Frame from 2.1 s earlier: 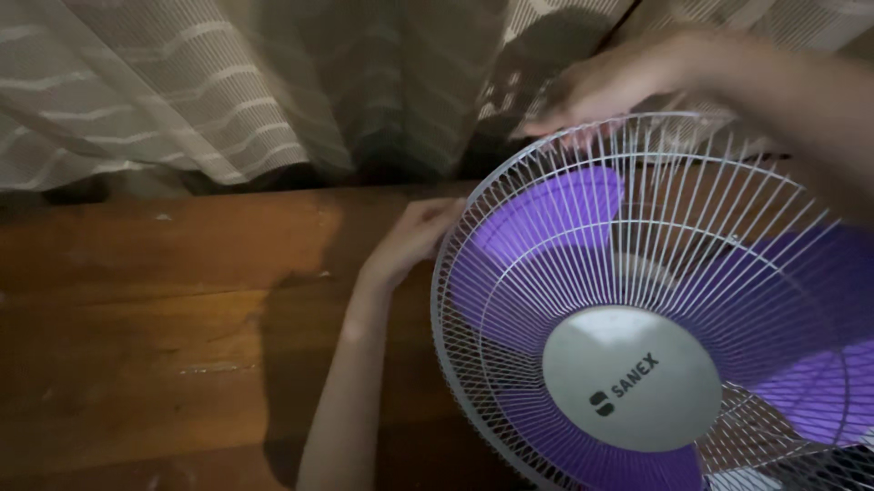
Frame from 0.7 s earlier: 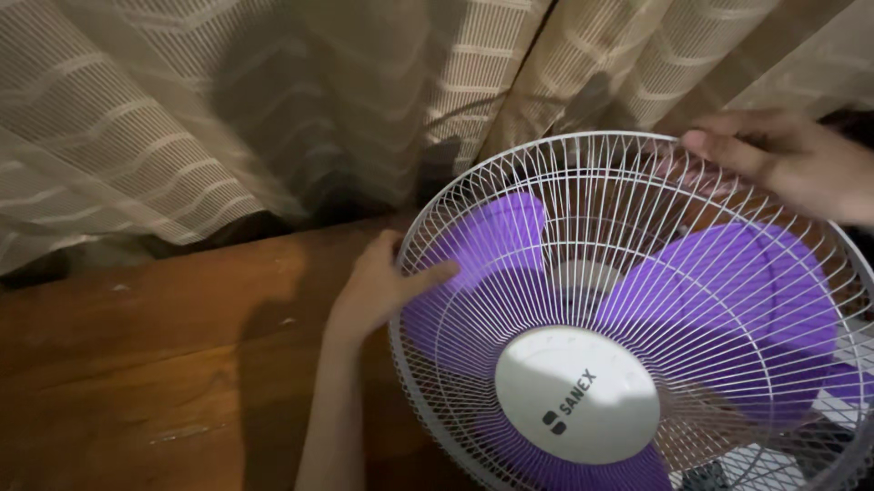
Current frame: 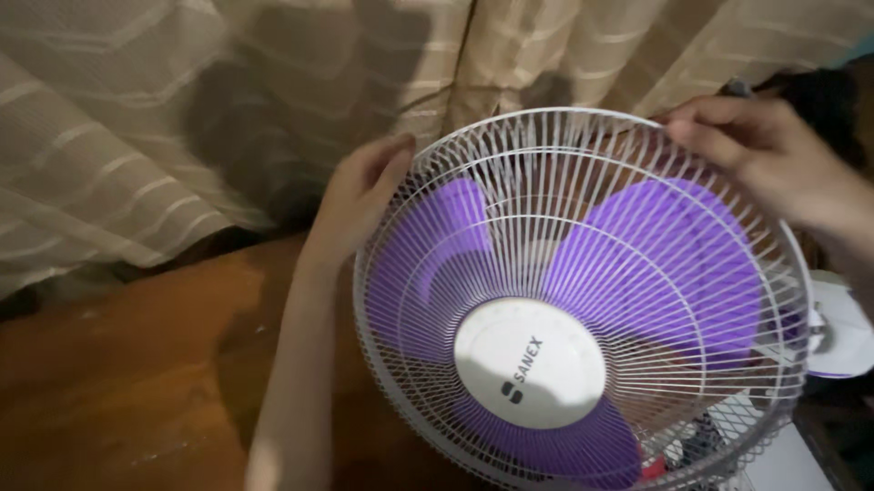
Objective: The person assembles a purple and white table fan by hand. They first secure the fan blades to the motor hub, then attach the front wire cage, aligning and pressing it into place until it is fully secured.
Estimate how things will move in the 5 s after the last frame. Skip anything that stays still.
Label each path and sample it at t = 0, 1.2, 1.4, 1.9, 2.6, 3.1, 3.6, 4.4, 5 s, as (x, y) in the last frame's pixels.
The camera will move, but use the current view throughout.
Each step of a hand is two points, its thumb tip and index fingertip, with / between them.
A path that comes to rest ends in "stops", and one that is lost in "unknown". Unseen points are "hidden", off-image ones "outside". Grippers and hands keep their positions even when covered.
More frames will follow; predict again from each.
purple and white table fan with wire cage: (529, 361) (510, 369) (512, 374) (510, 366) (491, 369) (480, 352) (479, 355) (511, 284) (541, 271)
left hand: (407, 153)/(411, 135) (605, 120)/(600, 123) (654, 163)/(624, 135) (686, 209)/(666, 139) (799, 344)/(801, 233) (794, 328)/(798, 238) (805, 342)/(841, 276) outside/(556, 460) (552, 479)/(547, 459)
right hand: (676, 130)/(658, 140) (698, 152)/(678, 159) (702, 229)/(696, 177) (750, 275)/(760, 184) (802, 359)/(761, 323) (788, 417)/(758, 363) (772, 464)/(730, 398) (677, 469)/(675, 415) (662, 480)/(660, 419)

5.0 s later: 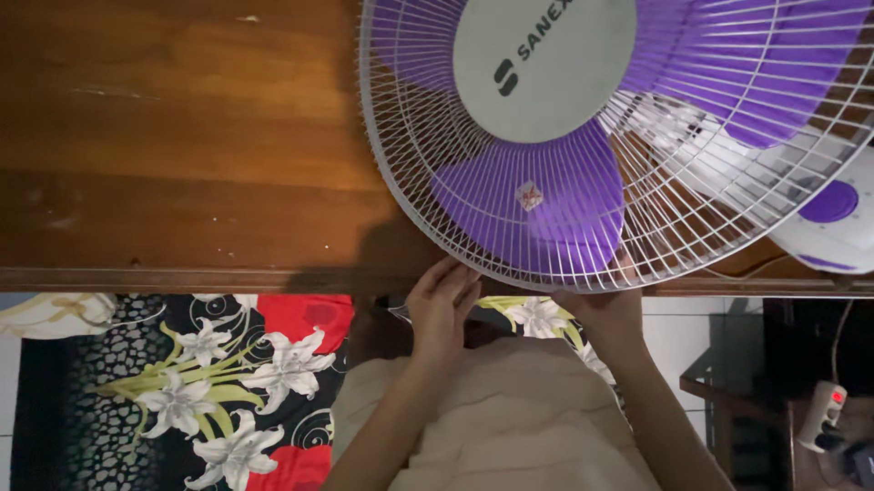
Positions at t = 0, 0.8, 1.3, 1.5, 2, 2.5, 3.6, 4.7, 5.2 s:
purple and white table fan with wire cage: (544, 52) (546, 62) (543, 87) (538, 94) (543, 106) (530, 108) (537, 130) (535, 122) (501, 129)
left hand: (458, 270)/(462, 259) (410, 246)/(413, 230) (383, 225)/(380, 212) (331, 163)/(336, 162) (310, 42)/(342, 75) (321, 60)/(331, 60) (306, 26)/(321, 38) (316, 79)/(322, 77) outside
right hand: (559, 296)/(586, 245) (519, 305)/(524, 274) (519, 284)/(523, 268) (577, 219)/(584, 201) outside outside outside outside outside

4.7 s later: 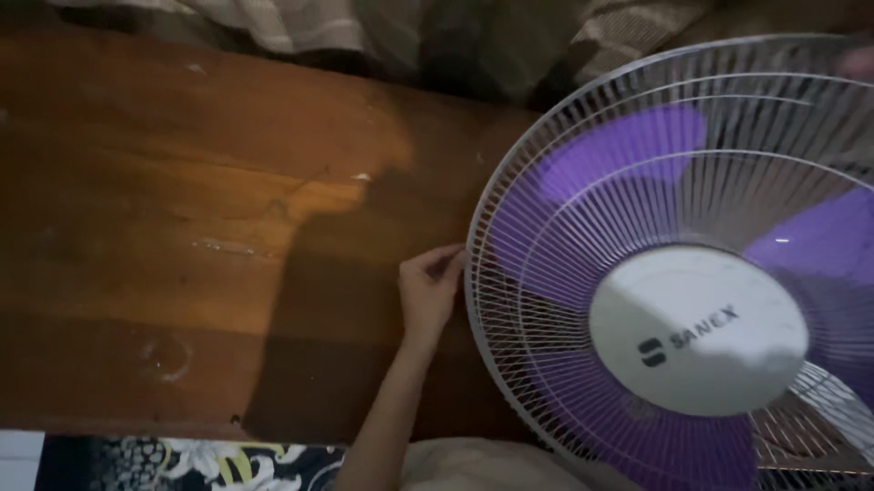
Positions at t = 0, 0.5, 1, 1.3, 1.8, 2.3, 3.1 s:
purple and white table fan with wire cage: (698, 329) (649, 316) (622, 301) (620, 289) (616, 279) (622, 260) (577, 250)
left hand: (464, 257)/(465, 249) (615, 151)/(566, 132) (565, 81)/(570, 88) (566, 78)/(570, 79) (597, 51)/(596, 79) outside/(740, 40) outside
right hand: (743, 79)/(758, 51) outside outside outside outside outside outside

